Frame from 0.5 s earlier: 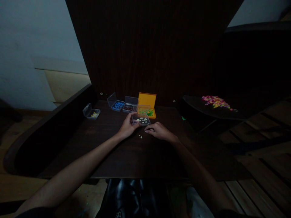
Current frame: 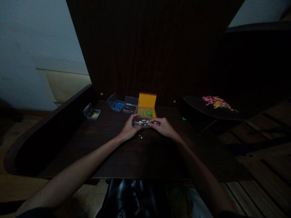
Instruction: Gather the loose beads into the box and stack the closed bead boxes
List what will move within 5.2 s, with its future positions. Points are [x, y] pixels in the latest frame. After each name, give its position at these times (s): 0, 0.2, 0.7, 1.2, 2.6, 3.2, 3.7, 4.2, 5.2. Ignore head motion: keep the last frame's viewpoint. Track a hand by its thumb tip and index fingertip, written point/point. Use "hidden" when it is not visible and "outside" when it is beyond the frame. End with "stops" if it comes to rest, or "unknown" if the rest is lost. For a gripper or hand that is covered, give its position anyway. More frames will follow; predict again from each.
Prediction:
left hand: [143, 127]/[140, 116] [147, 132]/[144, 119] [148, 134]/[146, 121] [141, 126]/[137, 114] [140, 124]/[136, 114] [139, 124]/[136, 113] [144, 129]/[141, 117] [147, 131]/[144, 120] [143, 131]/[137, 113]
right hand: [149, 125]/[148, 125] [148, 127]/[146, 128] [148, 130]/[144, 129] [145, 139]/[144, 137] [143, 139]/[139, 136] [140, 137]/[139, 137] [145, 123]/[144, 124] [140, 128]/[138, 129] [147, 135]/[152, 114]

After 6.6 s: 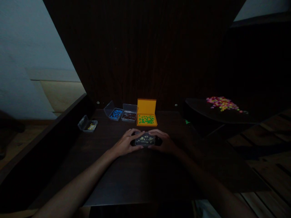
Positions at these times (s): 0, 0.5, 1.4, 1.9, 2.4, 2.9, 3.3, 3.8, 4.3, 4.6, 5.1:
left hand: [142, 147]/[146, 132] [142, 147]/[147, 136] [142, 147]/[147, 136] [143, 147]/[147, 133] [144, 154]/[142, 127] [144, 152]/[142, 128] [144, 150]/[143, 127] [143, 143]/[137, 119] [144, 149]/[140, 122] [144, 150]/[140, 123] [144, 152]/[139, 122]
right hand: [149, 147]/[149, 135] [149, 147]/[146, 136] [146, 145]/[143, 132] [156, 130]/[152, 121] [155, 103]/[153, 96] [152, 102]/[151, 102] [153, 112]/[150, 110] [151, 126]/[149, 124] [152, 127]/[149, 124] [151, 127]/[148, 124] [145, 148]/[140, 135]

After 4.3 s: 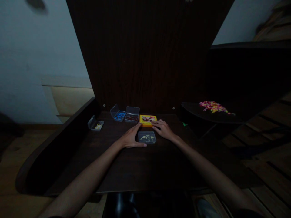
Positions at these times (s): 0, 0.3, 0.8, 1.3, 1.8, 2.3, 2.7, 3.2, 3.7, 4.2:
clear box of white beads: [147, 137] [147, 137] [147, 138] [149, 119] [148, 119] [156, 118] [160, 117] [161, 115] stops
yellow box of green beads: [148, 120] [149, 120] [148, 121] [148, 121] [147, 122] [155, 120] [159, 119] [159, 117] stops
left hand: [146, 146]/[141, 123] [146, 147]/[141, 123] [146, 149]/[141, 123] [146, 145]/[140, 123] [146, 144]/[140, 123] [145, 143]/[141, 123] [145, 142]/[141, 123] [146, 140]/[141, 123] [145, 139]/[141, 123] [143, 135]/[140, 122]
right hand: [153, 127]/[150, 125] [152, 127]/[149, 125] [147, 145]/[142, 134] [149, 125]/[146, 115] [148, 129]/[144, 112] [158, 127]/[153, 111] [161, 124]/[158, 113] [161, 121]/[157, 112] [159, 121]/[158, 114] [158, 121]/[159, 113]

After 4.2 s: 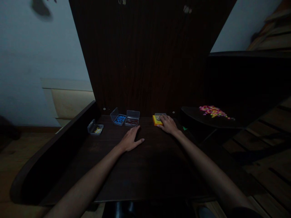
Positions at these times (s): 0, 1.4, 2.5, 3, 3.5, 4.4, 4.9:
clear box of dark red beads: [132, 121] [144, 131] [143, 132] [143, 131] [150, 126] [160, 115] [161, 115]
left hand: [143, 140]/[140, 127] [140, 140]/[145, 132] [140, 137]/[143, 130] [141, 137]/[143, 129] [137, 133]/[137, 124] [126, 129]/[125, 124] [126, 128]/[126, 124]
right hand: [158, 125]/[159, 116] [146, 137]/[153, 118] [146, 137]/[141, 130] [144, 137]/[141, 129] [151, 131]/[149, 123] [162, 119]/[158, 114] [161, 120]/[159, 113]

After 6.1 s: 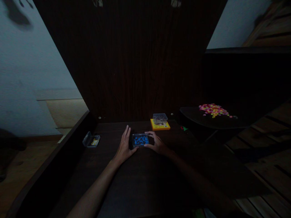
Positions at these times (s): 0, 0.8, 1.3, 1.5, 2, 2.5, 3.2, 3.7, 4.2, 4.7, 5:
clear box of blue beads: [140, 140] [141, 141] [141, 142] [141, 142] [142, 142] [149, 134] [160, 115] stops
small clear box of pale yellow beads: [94, 142] [94, 142] [94, 142] [94, 142] [94, 142] [94, 142] [94, 142] [93, 141] [95, 141] [122, 138] [136, 141]
left hand: [137, 146]/[130, 128] [138, 147]/[142, 139] [137, 147]/[142, 140] [136, 147]/[142, 139] [138, 147]/[141, 139] [136, 143]/[138, 138] [112, 138]/[109, 129] [102, 138]/[102, 135] [103, 139]/[106, 135] [125, 144]/[133, 138] [138, 149]/[146, 142]
right hand: [145, 146]/[146, 132] [142, 147]/[138, 136] [144, 146]/[138, 137] [144, 145]/[138, 137] [142, 147]/[139, 137] [151, 138]/[148, 130] [163, 119]/[160, 113] [162, 118]/[159, 112] [160, 126]/[158, 116] [149, 147]/[145, 134] [144, 153]/[145, 131]

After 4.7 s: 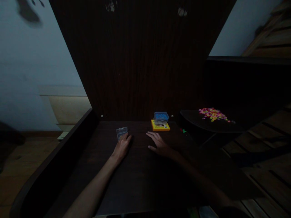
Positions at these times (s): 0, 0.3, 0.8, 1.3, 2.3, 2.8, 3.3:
small clear box of pale yellow beads: [123, 137] [137, 140] [138, 142] [140, 143] [141, 143] [151, 130] [163, 113]
left hand: [126, 143]/[133, 137] [138, 148]/[146, 142] [136, 147]/[130, 127] [137, 147]/[138, 133] [139, 147]/[143, 141] [139, 146]/[140, 135] [138, 145]/[140, 136]
right hand: [149, 147]/[145, 133] [144, 152]/[145, 131] [142, 149]/[145, 129] [144, 147]/[142, 133] [144, 146]/[139, 141] [153, 134]/[150, 128] [164, 116]/[161, 113]

